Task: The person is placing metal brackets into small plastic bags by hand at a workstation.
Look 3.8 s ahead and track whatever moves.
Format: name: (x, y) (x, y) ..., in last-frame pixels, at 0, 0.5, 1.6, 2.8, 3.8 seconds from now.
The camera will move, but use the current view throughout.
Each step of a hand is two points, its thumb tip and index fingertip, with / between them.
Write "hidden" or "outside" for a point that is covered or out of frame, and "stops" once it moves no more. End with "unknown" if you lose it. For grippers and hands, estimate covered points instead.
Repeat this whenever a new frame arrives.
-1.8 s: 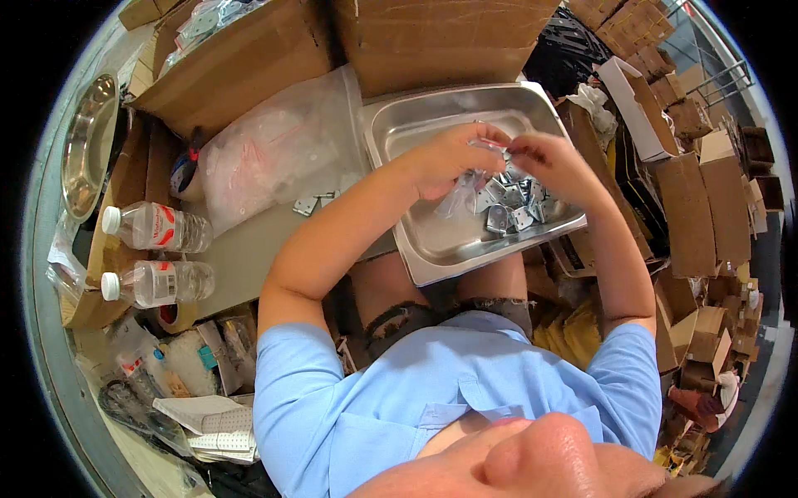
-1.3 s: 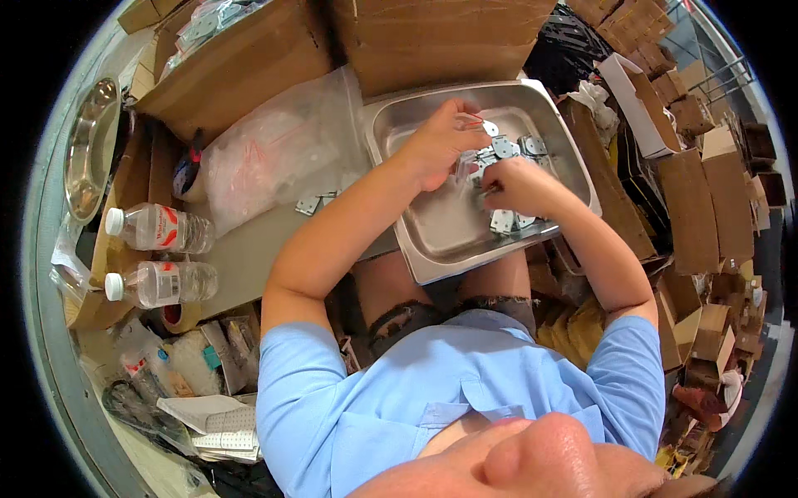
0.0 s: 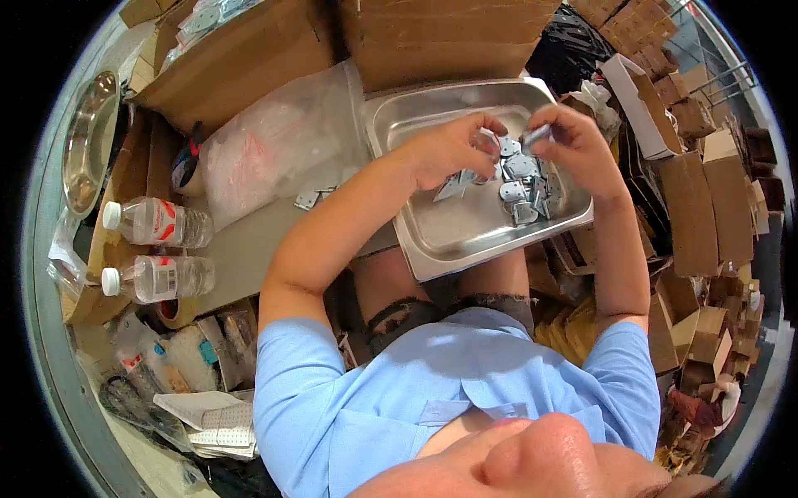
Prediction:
large clear bag of small zip bags: (284, 143) (284, 143) (284, 143) (269, 146) (289, 186)
small clear zip bag: (464, 177) (465, 183) (493, 158) hidden hidden
small stack of metal brackets: (536, 136) (488, 156) hidden hidden hidden
left hand: (494, 170)/(503, 134) (490, 180)/(519, 137) (502, 130)/(502, 132) (310, 146)/(302, 137) (303, 163)/(300, 160)
right hand: (532, 150)/(527, 130) (502, 166)/(502, 157) (512, 143)/(518, 143) (317, 145)/(295, 122) (368, 138)/(362, 138)

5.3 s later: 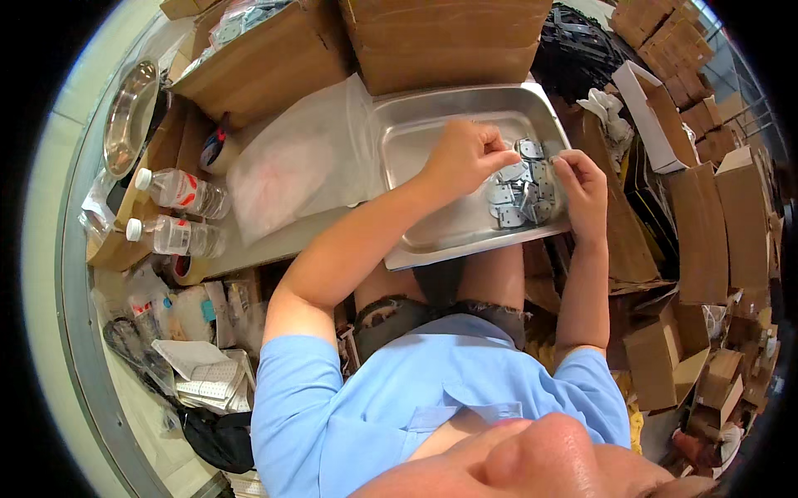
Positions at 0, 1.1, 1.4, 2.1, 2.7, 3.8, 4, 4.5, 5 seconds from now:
small clear zip bag: (534, 174) (522, 170) (515, 167) (505, 163) (497, 156) (492, 179) (493, 181) (494, 179) (487, 190)
small stack of metal brackets: hidden hidden hidden hidden (537, 202) (527, 185) (525, 185) (523, 180) (506, 149)
left hand: (517, 159)/(504, 156) (513, 164)/(498, 161) (513, 172)/(497, 156) (511, 163)/(502, 147) (497, 166)/(499, 136) (515, 172)/(517, 143) (512, 183)/(517, 151) (514, 177)/(512, 147) (517, 183)/(525, 155)
right hand: (557, 161)/(555, 163) (535, 170)/(536, 159) (532, 170)/(528, 154) (523, 168)/(520, 151) (547, 214)/(523, 194) (534, 202)/(537, 171) (539, 205)/(537, 172) (541, 192)/(533, 170) (520, 139)/(516, 127)

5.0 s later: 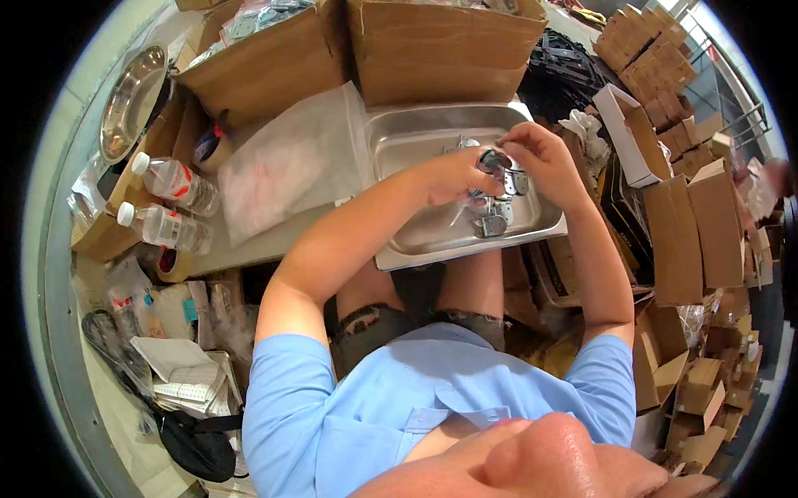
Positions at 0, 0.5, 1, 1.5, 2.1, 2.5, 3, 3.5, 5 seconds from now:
small clear zip bag: (474, 199) (480, 188) (480, 194) (487, 198) (482, 198) (499, 158) (501, 168) (502, 182) hidden
small stack of metal brackets: (494, 162) (477, 193) (474, 200) hidden hidden hidden hidden hidden hidden
small stack of metal brackets: hidden (513, 178) (523, 141) (499, 180) hidden hidden hidden hidden hidden
left hand: (503, 193)/(510, 168) (500, 181)/(508, 154) (500, 200)/(512, 173) (495, 211)/(519, 179) (483, 198)/(516, 176) (508, 190)/(512, 160) (504, 152)/(506, 142) (502, 161)/(500, 158) (269, 181)/(255, 171)
right hand: (507, 153)/(504, 142) (527, 194)/(511, 157) (514, 148)/(515, 137) (505, 189)/(498, 176) (503, 194)/(501, 176) (520, 155)/(526, 145) (520, 159)/(522, 153) (511, 170)/(515, 165) (341, 147)/(341, 132)

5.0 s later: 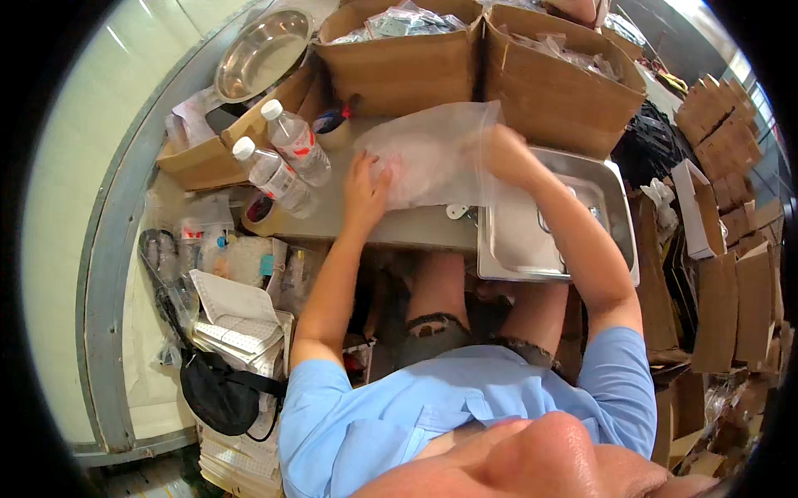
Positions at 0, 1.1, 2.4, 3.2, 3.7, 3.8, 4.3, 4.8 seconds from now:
small clear zip bag: hidden (598, 185) (597, 219) (598, 225) (588, 220) (585, 217) (572, 203) (571, 225)
small stack of metal brackets: hidden hidden hidden hidden hidden hidden (580, 234) (602, 205)
left hand: (387, 172)/(373, 159) (601, 175)/(596, 180) (599, 218)/(588, 216) (595, 223)/(588, 213) (587, 226)/(596, 204) (585, 229)/(596, 208) (575, 199)/(575, 180) (579, 233)/(587, 216)
right hand: (464, 162)/(463, 150) (607, 216)/(612, 213) (605, 227)/(613, 215) (604, 226)/(608, 213) (598, 243)/(592, 223) (594, 249)/(585, 229) (585, 242)/(574, 225) (608, 216)/(605, 204)

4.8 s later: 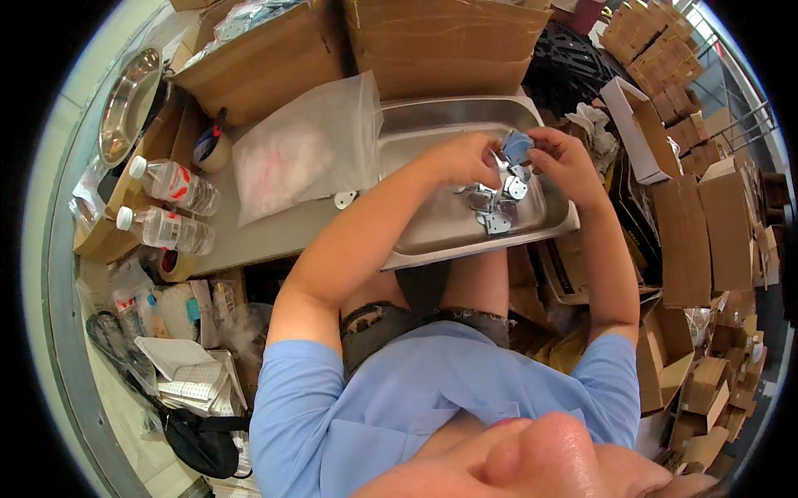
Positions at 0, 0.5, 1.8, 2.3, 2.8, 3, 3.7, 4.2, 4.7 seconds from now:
small clear zip bag: (484, 178) (472, 195) (472, 180) (470, 180) (473, 184) (474, 190) (475, 193) (511, 166) (500, 171)
small stack of metal brackets: (516, 147) (501, 167) (474, 200) (473, 200) (471, 199) (472, 202) hidden hidden hidden
small stack of metal brackets: hidden hidden (512, 204) (505, 193) (518, 198) (530, 171) (494, 170) hidden hidden
left hand: (495, 185)/(501, 162) (510, 184)/(523, 165) (493, 151)/(495, 130) (493, 152)/(494, 131) (498, 169)/(503, 142) (502, 185)/(513, 154) (500, 188)/(526, 139) (503, 139)/(502, 143) (510, 147)/(505, 145)
right hand: (526, 158)/(519, 144) (520, 155)/(505, 138) (537, 208)/(524, 190) (526, 211)/(502, 184) (530, 214)/(514, 192) (532, 187)/(526, 169) (511, 179)/(508, 166) (521, 156)/(526, 150) (510, 159)/(515, 154)

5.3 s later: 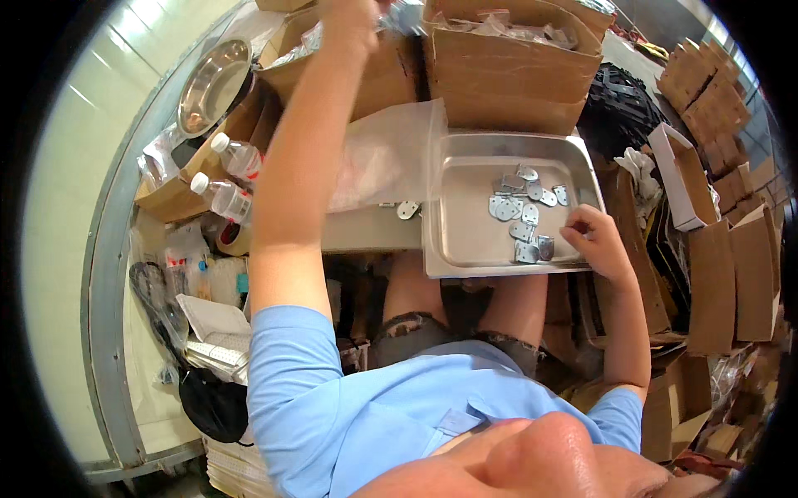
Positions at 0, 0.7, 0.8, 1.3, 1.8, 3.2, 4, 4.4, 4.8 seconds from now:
large clear bag of small zip bags: (380, 156) (398, 164) (399, 164) (397, 156) (381, 156) stops
small clear zip bag: hidden hidden hidden (445, 138) (508, 147) (547, 191) (546, 181) (540, 182) (537, 182)
left hand: outside (344, 146)/(339, 144) (343, 146)/(341, 146) (336, 126)/(334, 127) (503, 167)/(489, 143) (544, 180)/(531, 189) (547, 183)/(539, 183) (547, 186)/(535, 182) (543, 189)/(527, 185)
right hand: (565, 229)/(569, 225) (398, 167)/(387, 148) (386, 170)/(376, 148) (444, 133)/(452, 136) (541, 131)/(537, 139) (556, 205)/(560, 186) (569, 190)/(569, 180) (555, 199)/(554, 175) (553, 200)/(550, 176)

